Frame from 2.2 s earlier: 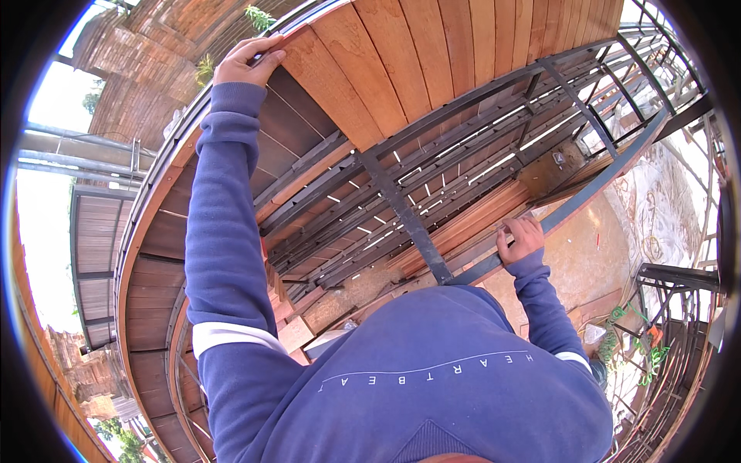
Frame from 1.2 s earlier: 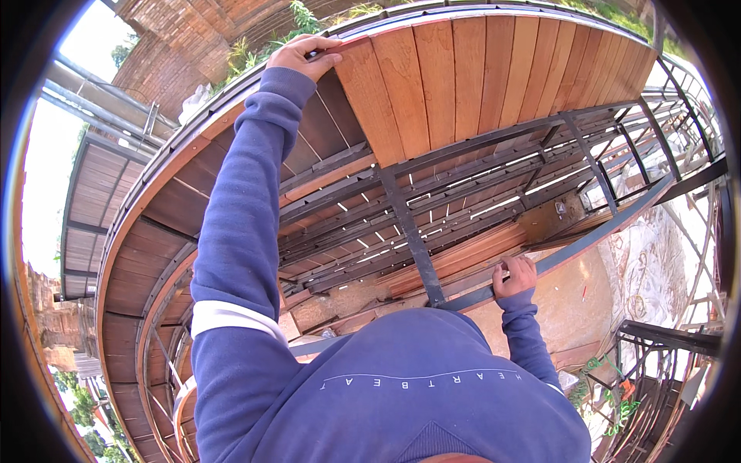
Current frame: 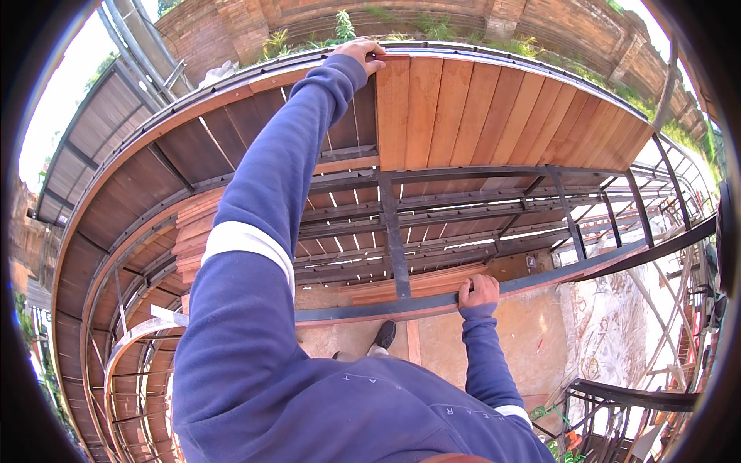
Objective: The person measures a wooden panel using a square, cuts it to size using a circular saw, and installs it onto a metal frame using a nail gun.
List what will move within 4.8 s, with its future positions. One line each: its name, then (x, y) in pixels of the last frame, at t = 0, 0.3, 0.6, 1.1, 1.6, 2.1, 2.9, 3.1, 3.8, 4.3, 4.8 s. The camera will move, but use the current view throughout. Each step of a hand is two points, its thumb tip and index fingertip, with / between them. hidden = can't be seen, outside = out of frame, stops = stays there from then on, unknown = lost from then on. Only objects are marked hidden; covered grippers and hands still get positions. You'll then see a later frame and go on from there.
try square with teal handle: (170, 316) (170, 316) (170, 316) (170, 316) (170, 316) (170, 316) (169, 312) (172, 302) (207, 270) (368, 237) (387, 237)
left hand: (383, 64)/(382, 53) (385, 63)/(384, 52) (379, 62)/(377, 47) (413, 252)/(411, 240) (317, 364)/(315, 360) (338, 379)/(335, 375) (379, 422)/(380, 419) (355, 419)/(357, 418) (263, 399)/(259, 390) (301, 295)/(306, 287) (345, 297)/(352, 294)
right hand: (468, 281)/(470, 283) (469, 280)/(473, 283) (466, 279)/(470, 281) (473, 279)/(476, 278) (430, 238)/(432, 228) (269, 297)/(260, 286) (196, 301)/(188, 280) (201, 294)/(190, 277) (246, 284)/(233, 255) (379, 276)/(391, 244) (384, 272)/(399, 249)

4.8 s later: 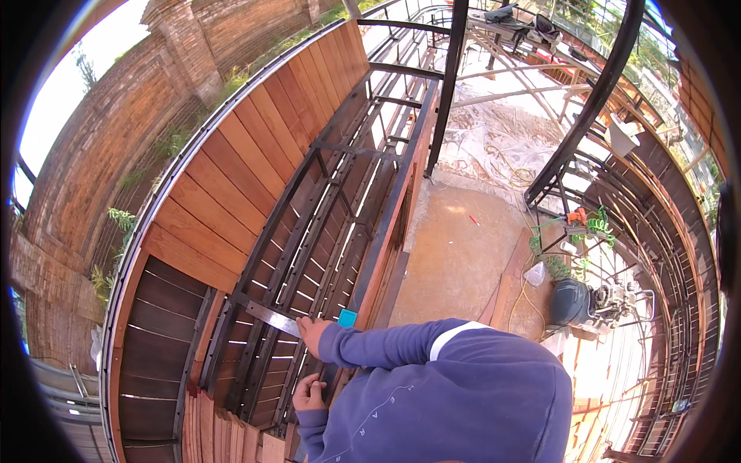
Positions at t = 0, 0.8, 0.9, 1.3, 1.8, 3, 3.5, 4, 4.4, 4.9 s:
try square with teal handle: (284, 323) (303, 330) (313, 331) (313, 331) hidden hidden hidden hidden hidden hidden
left hand: (315, 383)/(316, 376) (318, 385)/(316, 372) (331, 371)/(329, 354) (428, 268)/(435, 256) (498, 185)/(500, 171) (492, 63)/(492, 62) (514, 12)/(511, 8) (506, 10)/(503, 7) (505, 10)/(503, 7) (511, 12)/(509, 9)
right hand: (313, 341)/(300, 317) (332, 342)/(322, 311) (358, 329)/(349, 298) (460, 269)/(457, 248) (509, 199)/(506, 182) (536, 80)/(539, 82) (515, 21)/(515, 18) (515, 20)/(509, 16) (510, 24)/(505, 22) (514, 23)/(511, 20)

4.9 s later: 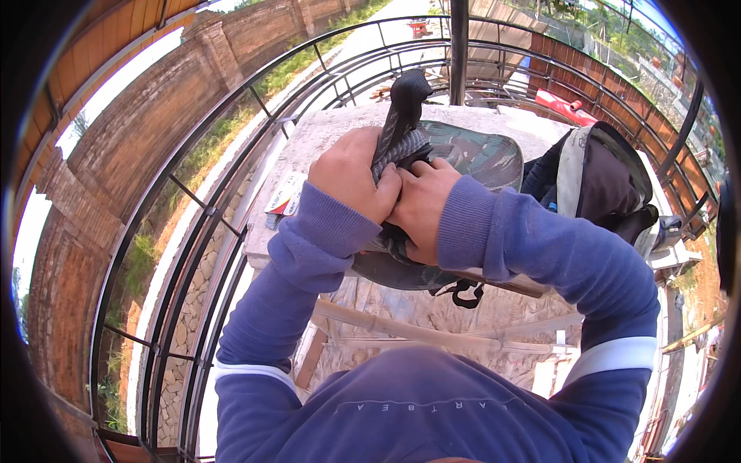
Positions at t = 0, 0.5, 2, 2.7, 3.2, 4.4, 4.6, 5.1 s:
dark grey woven sling bag: (397, 168) (376, 184) (372, 172) (403, 187) (427, 185) (407, 190) stops
black phone in case: hidden (476, 169) hidden (507, 233) stops
white knit work glove: hidden hidden hidden (462, 105) (551, 194) (441, 384) (438, 415) outside
left hand: (387, 165)/(378, 137) (355, 160)/(343, 148) (343, 167)/(339, 140) (369, 145)/(361, 122) (417, 160)/(405, 126) (436, 369)/(442, 360) (434, 414)/(441, 409) outside
right hand: (414, 235)/(405, 203) (523, 200)/(511, 160) (376, 195)/(366, 189) (490, 92)/(482, 72) (566, 196)/(564, 170) (426, 411)/(449, 400) (436, 429)/(447, 424) outside

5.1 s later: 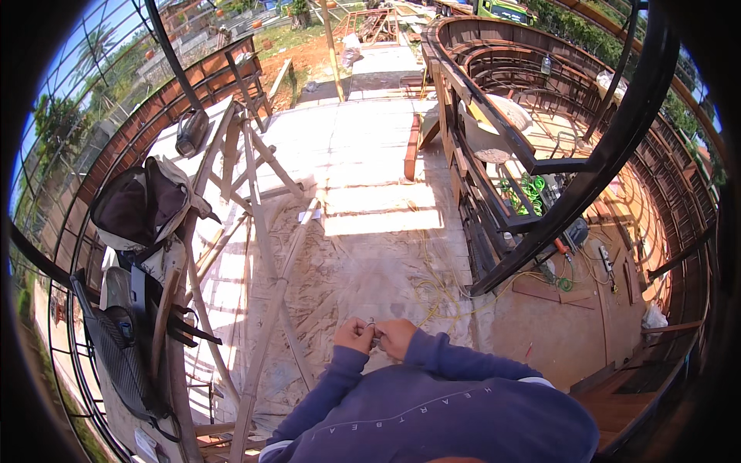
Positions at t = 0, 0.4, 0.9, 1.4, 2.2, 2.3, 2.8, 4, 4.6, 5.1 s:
dark grey woven sling bag: (123, 353) (123, 353) (123, 353) (123, 353) (123, 353) (123, 353) (123, 353) (106, 384) (130, 376) (133, 393)
white knit work glove: (373, 328) (385, 310) (415, 291) (409, 292) (400, 275) (396, 272) (356, 280) hidden hidden hidden
left hand: (371, 325)/(369, 329) (396, 329)/(388, 323) (405, 328)/(395, 323) (416, 338)/(409, 332) (411, 336)/(407, 330) (410, 336)/(406, 330) (379, 329)/(374, 323) (119, 407)/(116, 402) (137, 376)/(130, 365) (121, 367)/(114, 363)
right hand: (380, 340)/(376, 336) (390, 321)/(390, 318) (410, 278)/(406, 278) (393, 288)/(399, 270) (413, 237)/(382, 226) (412, 237)/(381, 226) (347, 251)/(325, 253) (106, 353)/(91, 327) (158, 365)/(126, 351) (145, 362)/(117, 347)

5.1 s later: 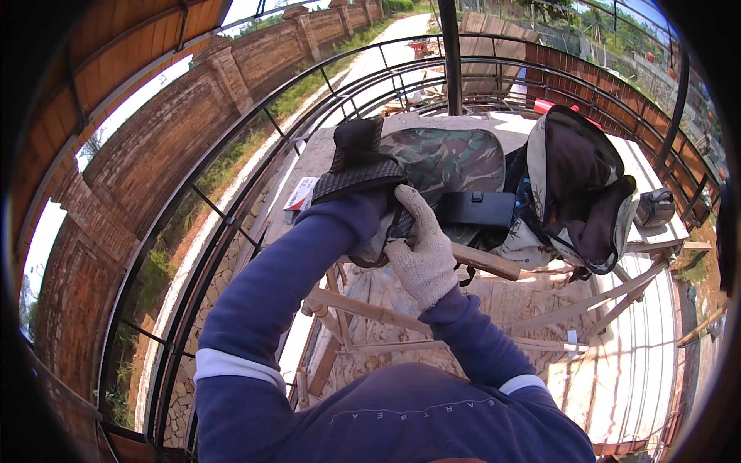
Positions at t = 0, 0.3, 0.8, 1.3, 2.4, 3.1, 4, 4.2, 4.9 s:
dark grey woven sling bag: (365, 191) (390, 132) (411, 181) (404, 186) stops
grey and black coated glove: hidden hidden (345, 210) (431, 311) outside outside outside outside outside
left hand: (388, 184)/(391, 171) (398, 158)/(396, 149) (325, 181)/(331, 173) (399, 306)/(411, 295) outside outside outside outside outside
right hand: (400, 237)/(410, 190) (418, 183)/(427, 146) (482, 186)/(488, 160) (436, 324)/(445, 297) outside outside outside outside outside

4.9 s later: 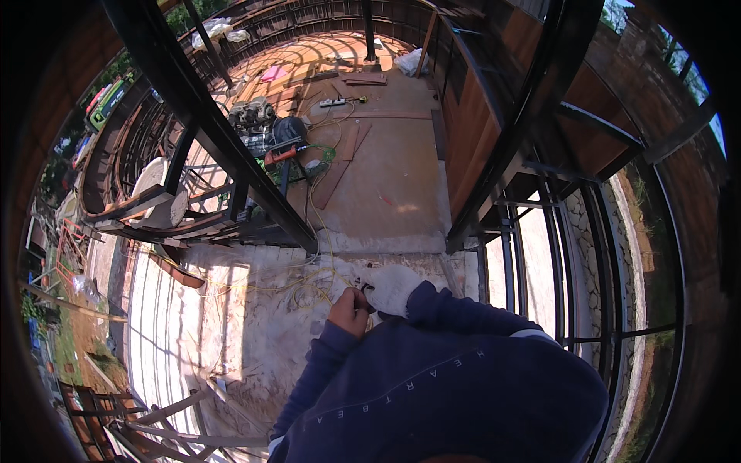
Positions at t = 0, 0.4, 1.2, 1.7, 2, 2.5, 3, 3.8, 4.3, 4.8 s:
grey and black coated glove: (364, 289) (350, 263) (328, 249) (324, 243) (321, 237) (298, 234) (241, 257) hidden hidden hidden
left hand: (363, 306)/(362, 299) (348, 291)/(346, 281) (344, 238)/(347, 226) (345, 223)/(348, 209) (347, 224)/(340, 197) (331, 218)/(319, 162) (237, 231)/(227, 171) (143, 326)/(118, 317) (165, 370)/(143, 363) (170, 427)/(116, 380)
right hand: (368, 291)/(362, 274) (359, 294)/(345, 278) (341, 319)/(328, 310) (340, 323)/(321, 312) (339, 324)/(318, 315) (331, 334)/(306, 329) (333, 347)/(307, 343) (294, 378)/(281, 374) (253, 367)/(221, 364) (279, 384)/(265, 385)

